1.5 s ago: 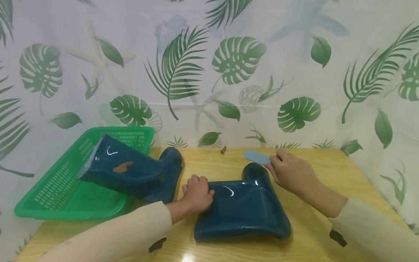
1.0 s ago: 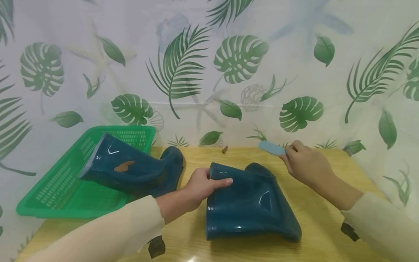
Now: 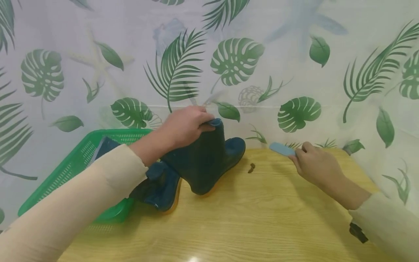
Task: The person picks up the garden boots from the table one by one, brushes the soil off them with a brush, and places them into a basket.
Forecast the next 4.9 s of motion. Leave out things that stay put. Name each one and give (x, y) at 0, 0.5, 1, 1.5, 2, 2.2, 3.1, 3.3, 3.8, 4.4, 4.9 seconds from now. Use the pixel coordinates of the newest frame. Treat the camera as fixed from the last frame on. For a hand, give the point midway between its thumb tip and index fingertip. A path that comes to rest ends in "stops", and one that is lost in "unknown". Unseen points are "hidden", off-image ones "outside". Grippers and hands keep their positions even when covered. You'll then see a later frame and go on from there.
dark blue rubber boot: (204, 159) (205, 151) (214, 163) (220, 195) (215, 211) (213, 217) stops
light blue brush: (287, 151) (285, 153) (284, 154) (283, 157) (281, 160) (279, 160) (285, 167) (286, 175) (278, 174) (293, 167) (283, 166)
left hand: (219, 130) (214, 115) (236, 141) (235, 216) unknown
right hand: (295, 155) (291, 154) (290, 158) (290, 161) (287, 163) (284, 160) (291, 169) (293, 174) (285, 173) (299, 167) (289, 167)

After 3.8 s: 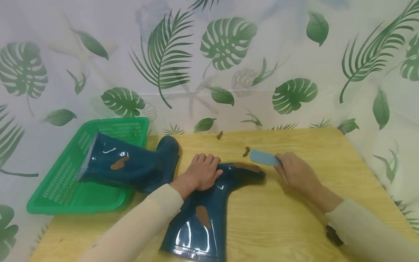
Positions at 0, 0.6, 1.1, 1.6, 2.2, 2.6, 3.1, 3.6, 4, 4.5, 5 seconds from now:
light blue brush: (270, 160) (285, 153) (276, 152) (271, 158) (281, 170) (277, 172) (277, 170) (274, 173) (272, 172) (270, 172) (277, 169)
right hand: (277, 158) (291, 153) (282, 153) (278, 156) (287, 167) (282, 169) (281, 167) (280, 169) (278, 168) (276, 169) (282, 168)

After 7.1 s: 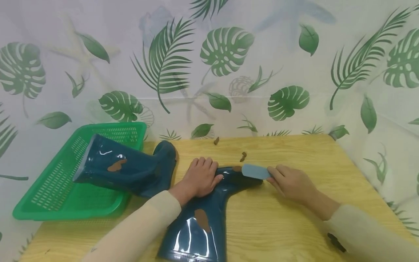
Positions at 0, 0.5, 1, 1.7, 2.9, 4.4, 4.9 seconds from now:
light blue brush: (262, 173) (265, 174) (257, 172) (253, 171) (246, 173) (257, 154) (248, 168)
right hand: (269, 171) (272, 171) (265, 171) (262, 170) (255, 171) (264, 155) (258, 168)

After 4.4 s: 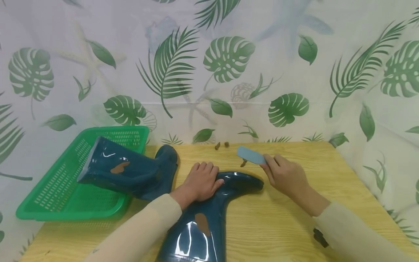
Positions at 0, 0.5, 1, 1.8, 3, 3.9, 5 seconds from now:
light blue brush: (257, 159) (249, 173) (232, 187) (214, 210) (212, 208) (213, 215) (211, 211)
left hand: (225, 173) (225, 171) (209, 184) (204, 213) unknown
right hand: (265, 159) (258, 172) (243, 184) (226, 205) (226, 205) (228, 210) (226, 205)

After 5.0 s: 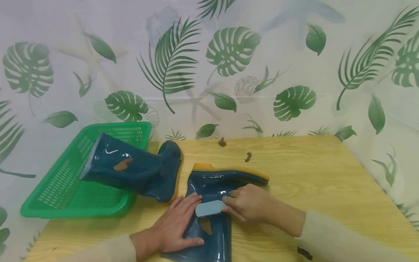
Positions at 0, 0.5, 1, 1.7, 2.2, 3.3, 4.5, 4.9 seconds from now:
light blue brush: (216, 207) (219, 221) (219, 218) (219, 210) (218, 214) (218, 222) (220, 204) (218, 210)
right hand: (231, 202) (234, 210) (234, 209) (233, 205) (233, 205) (233, 213) (234, 201) (233, 203)

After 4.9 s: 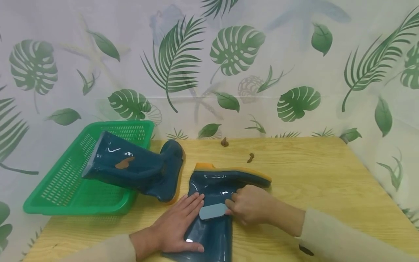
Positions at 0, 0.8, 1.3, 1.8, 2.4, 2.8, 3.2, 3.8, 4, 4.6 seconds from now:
light blue brush: (219, 210) (238, 166) (249, 162) (249, 160) (254, 156) (275, 155) (288, 160) (296, 161) stops
right hand: (235, 203) (250, 168) (263, 167) (264, 165) (267, 162) (284, 159) (297, 163) (301, 164) stops

